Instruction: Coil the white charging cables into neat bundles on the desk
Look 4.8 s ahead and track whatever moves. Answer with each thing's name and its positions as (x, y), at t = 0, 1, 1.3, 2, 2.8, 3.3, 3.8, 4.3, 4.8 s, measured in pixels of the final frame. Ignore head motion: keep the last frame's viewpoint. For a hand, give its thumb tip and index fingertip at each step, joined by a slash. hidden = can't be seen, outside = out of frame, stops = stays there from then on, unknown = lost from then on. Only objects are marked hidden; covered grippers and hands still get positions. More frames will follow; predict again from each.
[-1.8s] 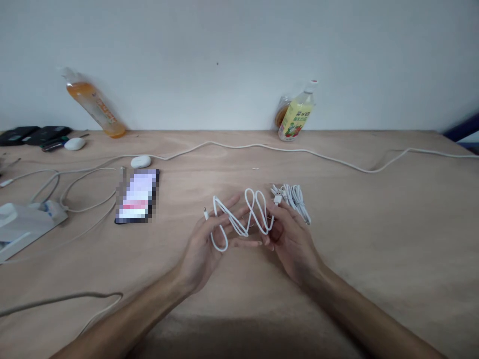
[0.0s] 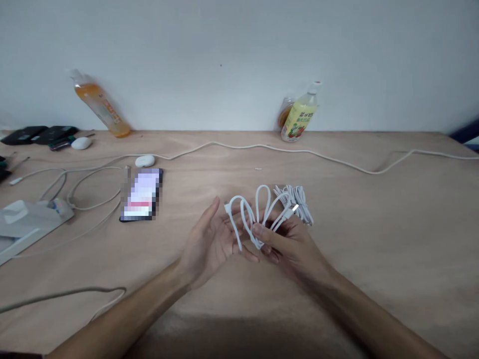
white USB charging cable: (257, 217) (248, 221) (250, 217) (248, 216) (247, 214) (252, 213) (254, 213) (258, 215) (259, 214)
left hand: (225, 194)/(262, 202) (251, 211)/(257, 197) (243, 204)/(251, 193) (237, 202)/(243, 191) (249, 211)/(244, 189) (249, 212)/(242, 188) (240, 205)/(246, 189) (252, 214)/(256, 195) (249, 220)/(261, 201)
right hand: (248, 225)/(240, 230) (241, 223)/(242, 236) (244, 216)/(244, 231) (250, 212)/(248, 217) (253, 211)/(249, 223) (264, 204)/(253, 213) (263, 204)/(251, 209) (265, 204)/(254, 214) (268, 199)/(259, 210)

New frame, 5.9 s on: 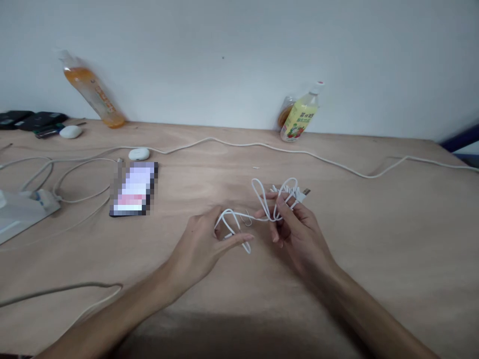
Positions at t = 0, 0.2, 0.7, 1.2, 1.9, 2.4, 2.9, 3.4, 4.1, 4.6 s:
white USB charging cable: (260, 212) (262, 212) (263, 210) (265, 210) (250, 215) (248, 217) stops
left hand: (255, 233)/(241, 217) (256, 231)/(243, 213) (240, 201)/(238, 215) (242, 210)/(244, 239) (237, 202)/(248, 192) (242, 203)/(253, 203) (242, 204)/(251, 205) (239, 200)/(251, 199) (246, 217)/(254, 201) (242, 211)/(255, 204)
right hand: (274, 194)/(263, 199) (279, 193)/(267, 196) (282, 192)/(270, 197) (283, 197)/(268, 199) (257, 208)/(248, 222) (247, 218)/(245, 224) (251, 213)/(250, 232) (249, 216)/(247, 224) (250, 214)/(247, 221) (254, 210)/(251, 218)

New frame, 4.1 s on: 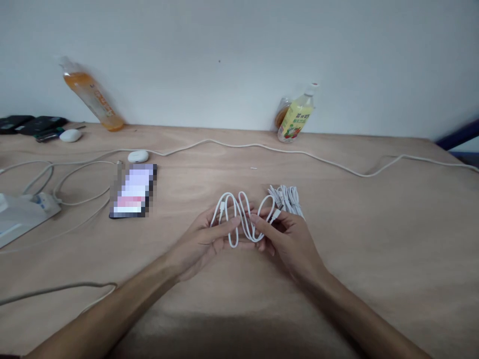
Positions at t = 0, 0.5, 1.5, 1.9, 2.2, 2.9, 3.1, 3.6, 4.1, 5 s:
left hand: (243, 217)/(251, 201) (240, 211)/(252, 204) (231, 205)/(249, 199) (230, 204)/(246, 196) (227, 202)/(247, 196) (225, 199)/(242, 190) (224, 199)/(239, 189) (222, 197)/(238, 191) (217, 197)/(242, 191) (238, 210)/(233, 215)
right hand: (247, 214)/(245, 221) (251, 210)/(248, 218) (250, 211)/(249, 219) (251, 211)/(250, 220) (251, 211)/(251, 222) (252, 209)/(253, 221) (254, 208)/(252, 219) (258, 204)/(251, 218) (269, 198)/(252, 208) (269, 199)/(254, 210)

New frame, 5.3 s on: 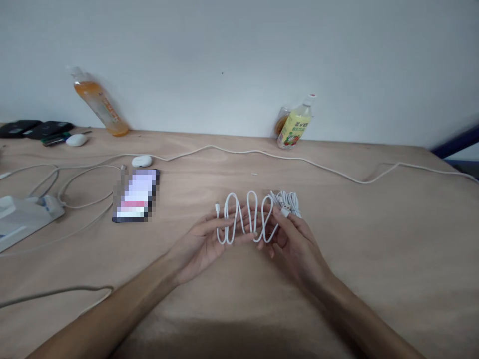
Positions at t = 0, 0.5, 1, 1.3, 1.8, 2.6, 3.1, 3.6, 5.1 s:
white USB charging cable: (249, 217) (248, 219) (245, 219) (247, 220) (247, 219) (244, 215) (243, 212) (241, 209) (239, 214)
left hand: (238, 221)/(241, 211) (237, 215)/(253, 199) (239, 217)/(251, 199) (247, 222)/(260, 207) (239, 218)/(252, 212) (231, 213)/(244, 198) (229, 209)/(242, 193) (226, 203)/(243, 196) (227, 204)/(244, 204)
right hand: (268, 207)/(255, 217) (268, 209)/(251, 220) (248, 222)/(244, 217) (246, 224)/(246, 223) (250, 221)/(254, 227) (250, 218)/(247, 226) (252, 217)/(249, 226) (255, 214)/(254, 225) (261, 217)/(265, 225)

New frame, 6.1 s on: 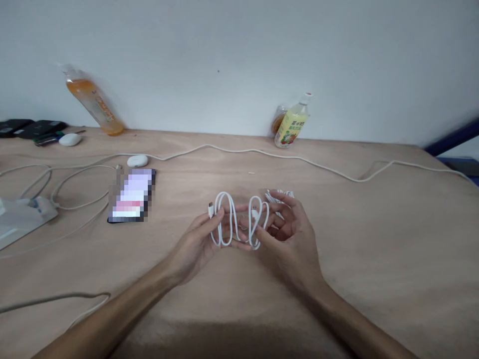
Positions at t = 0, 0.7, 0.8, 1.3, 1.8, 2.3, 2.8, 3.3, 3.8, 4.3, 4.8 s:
white USB charging cable: (238, 219) (228, 217) (228, 217) (227, 219) (234, 211) (237, 212) (239, 211) (239, 214) stops
left hand: (229, 208)/(250, 204) (223, 203)/(245, 205) (225, 204)/(244, 205) (222, 204)/(244, 206) (216, 200)/(237, 198) (224, 205)/(237, 203) (224, 202)/(236, 195) (229, 205)/(240, 202) (224, 217)/(241, 196) (220, 215)/(242, 197) (215, 214)/(237, 194)
right hand: (250, 223)/(268, 196) (251, 219)/(258, 204) (250, 218)/(254, 217) (230, 237)/(236, 255) (259, 211)/(259, 214) (252, 212)/(255, 208) (253, 212)/(252, 206) (252, 214)/(249, 211) (252, 214)/(249, 210) (254, 212)/(251, 209) (258, 210)/(252, 206)

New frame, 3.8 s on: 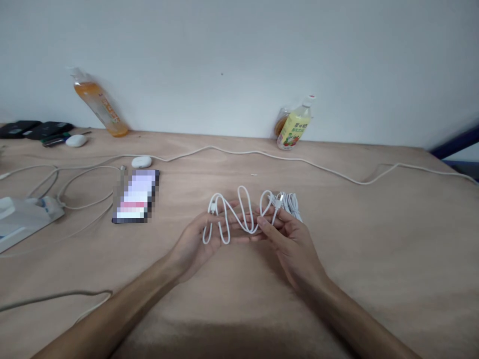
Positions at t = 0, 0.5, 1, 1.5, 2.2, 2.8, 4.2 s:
white USB charging cable: (240, 215) (240, 216) (240, 216) (240, 218) (238, 221) (236, 219) (242, 236)
left hand: (227, 217)/(243, 196) (223, 216)/(244, 197) (218, 215)/(239, 195) (223, 210)/(239, 193) (236, 208)/(246, 203) (230, 206)/(241, 199) (255, 255)/(262, 227)
right hand: (255, 214)/(251, 211) (256, 212)/(253, 210) (260, 210)/(255, 207) (254, 216)/(249, 214) (247, 223)/(242, 223) (262, 212)/(251, 211) (250, 243)/(248, 214)

